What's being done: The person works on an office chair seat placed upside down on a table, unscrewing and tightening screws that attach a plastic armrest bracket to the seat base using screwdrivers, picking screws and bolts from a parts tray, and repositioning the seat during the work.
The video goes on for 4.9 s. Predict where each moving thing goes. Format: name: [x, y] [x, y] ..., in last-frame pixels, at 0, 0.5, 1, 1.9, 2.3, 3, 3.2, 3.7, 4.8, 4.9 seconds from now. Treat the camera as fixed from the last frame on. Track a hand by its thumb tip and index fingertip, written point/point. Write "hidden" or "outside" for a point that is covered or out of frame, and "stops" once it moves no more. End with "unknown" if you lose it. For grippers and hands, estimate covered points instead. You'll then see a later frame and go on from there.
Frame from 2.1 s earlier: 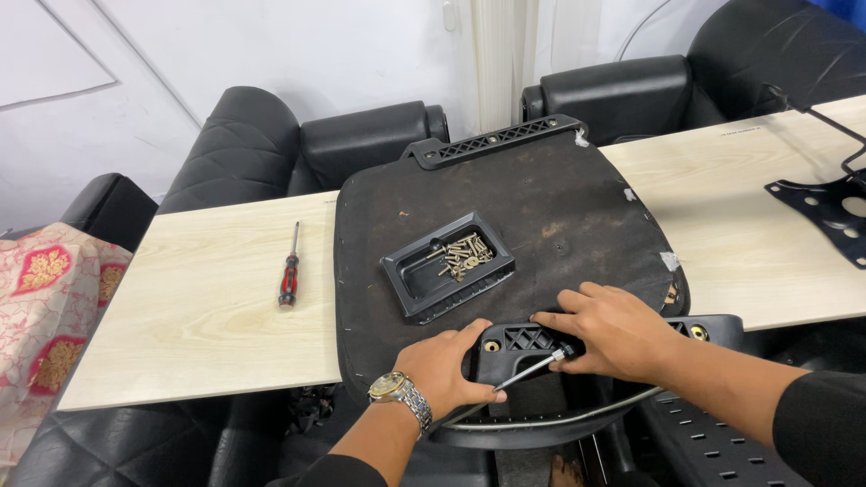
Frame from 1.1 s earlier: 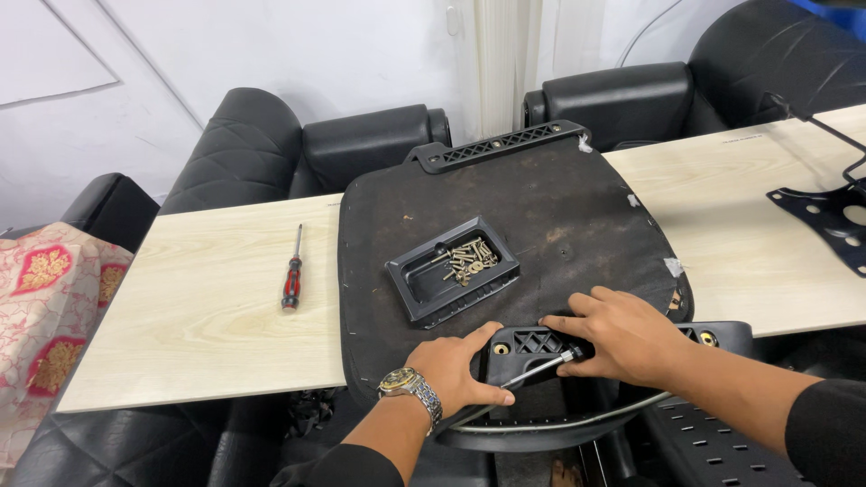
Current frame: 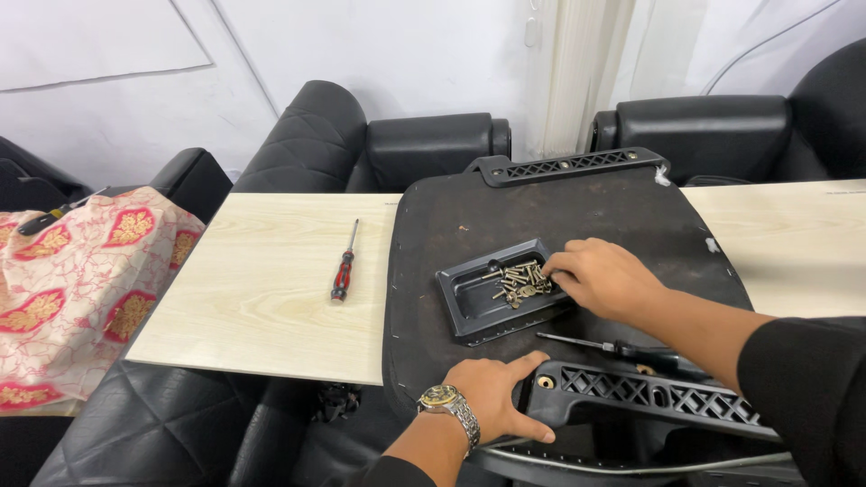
brass-colored screw: hidden [526, 278] [591, 283] [604, 297] [607, 315] [565, 283] [554, 274] [526, 252] [506, 359] hidden
black plastic armrest with lattice bracket: [655, 395] [656, 401] [653, 391] [653, 396] [653, 395] [653, 400] [654, 400] [651, 394] [614, 394] [610, 392]
right hand: [555, 276]/[549, 274] [530, 279]/[531, 276] [596, 271]/[597, 277] [609, 302]/[606, 287] [586, 330]/[585, 329] [522, 280]/[522, 279] [516, 287]/[520, 280] [526, 261]/[528, 256] [517, 355]/[520, 340] [507, 353]/[516, 345]

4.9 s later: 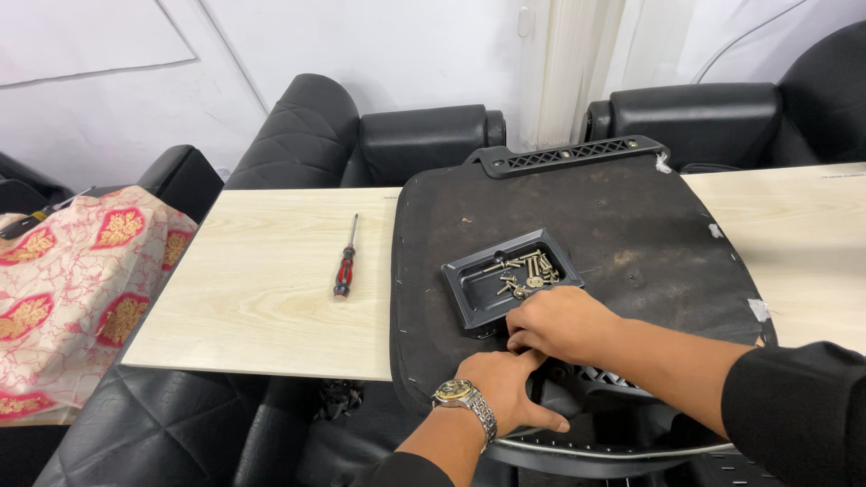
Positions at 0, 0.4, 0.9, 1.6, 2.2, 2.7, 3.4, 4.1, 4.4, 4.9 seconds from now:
brass-colored screw: hidden hidden hidden [532, 236] [571, 263] [587, 349] [557, 365] stops
black plastic armrest with lattice bracket: [622, 381] [582, 395] [664, 386] [663, 385] [662, 382] [721, 391] [697, 386] [704, 383] [696, 382] [693, 382]
left hand: [564, 435]/[541, 356] [559, 434]/[531, 374] [559, 436]/[550, 350] [559, 435]/[550, 350] [561, 433]/[546, 346] [558, 434]/[542, 347] [561, 433]/[548, 343] [561, 433]/[539, 350] [561, 433]/[543, 355] [561, 432]/[546, 354]
right hand: [517, 346]/[525, 338] [510, 351]/[521, 338] [510, 262]/[519, 263] [529, 245]/[531, 241] [573, 271]/[565, 250] [591, 347]/[590, 342] [565, 369]/[560, 351] [558, 373]/[545, 356] [548, 378]/[545, 355] [558, 379]/[548, 357]

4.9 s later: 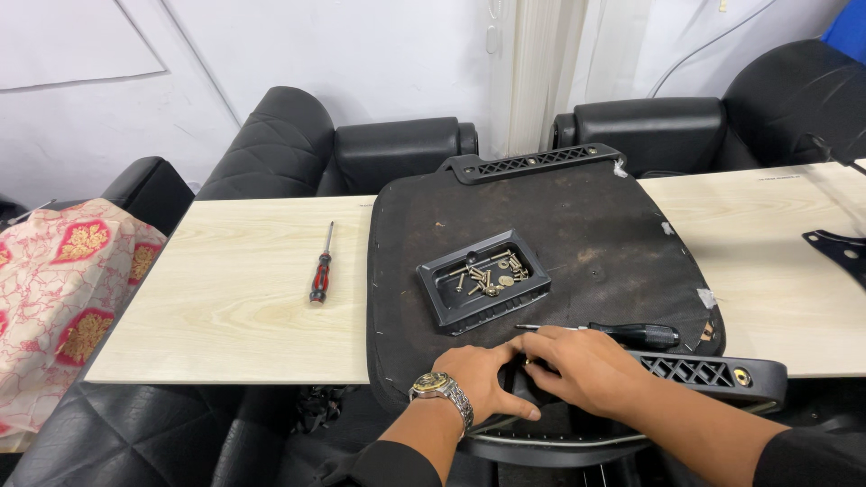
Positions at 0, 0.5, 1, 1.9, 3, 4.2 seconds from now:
black-handled screwdriver: [616, 333] [616, 333] [616, 333] [616, 333] [652, 382] outside
black plastic armrest with lattice bracket: [658, 368] [663, 366] [659, 369] [657, 370] [635, 381] [629, 382]
right hand: [534, 371]/[524, 351] [533, 369]/[528, 357] [526, 375]/[523, 353] [524, 372]/[525, 354] [644, 329]/[666, 307] [550, 351]/[565, 328]

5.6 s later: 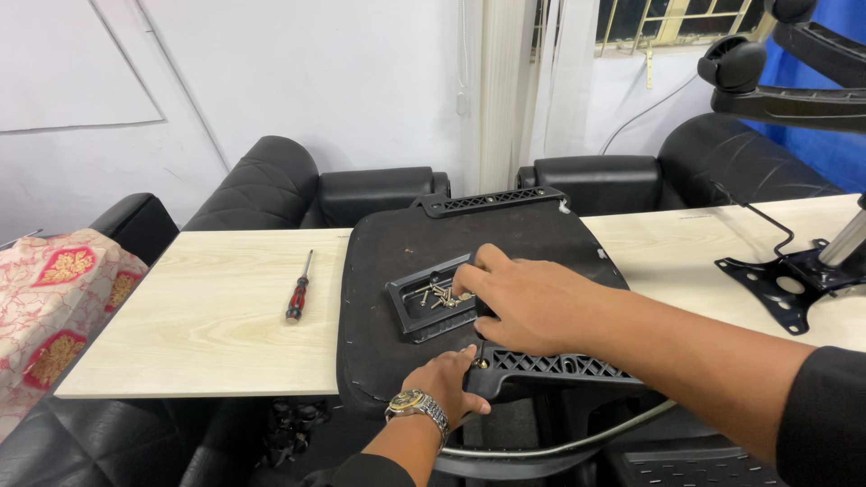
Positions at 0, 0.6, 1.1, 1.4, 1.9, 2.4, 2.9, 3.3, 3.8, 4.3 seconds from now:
right hand: [481, 323]/[473, 301] [483, 337]/[452, 333] [470, 303]/[495, 297] [491, 321]/[468, 307] [475, 308]/[474, 288] [470, 309]/[484, 298] [463, 303]/[493, 294] [474, 306]/[461, 306] [479, 326]/[459, 308] [468, 307]/[461, 278]

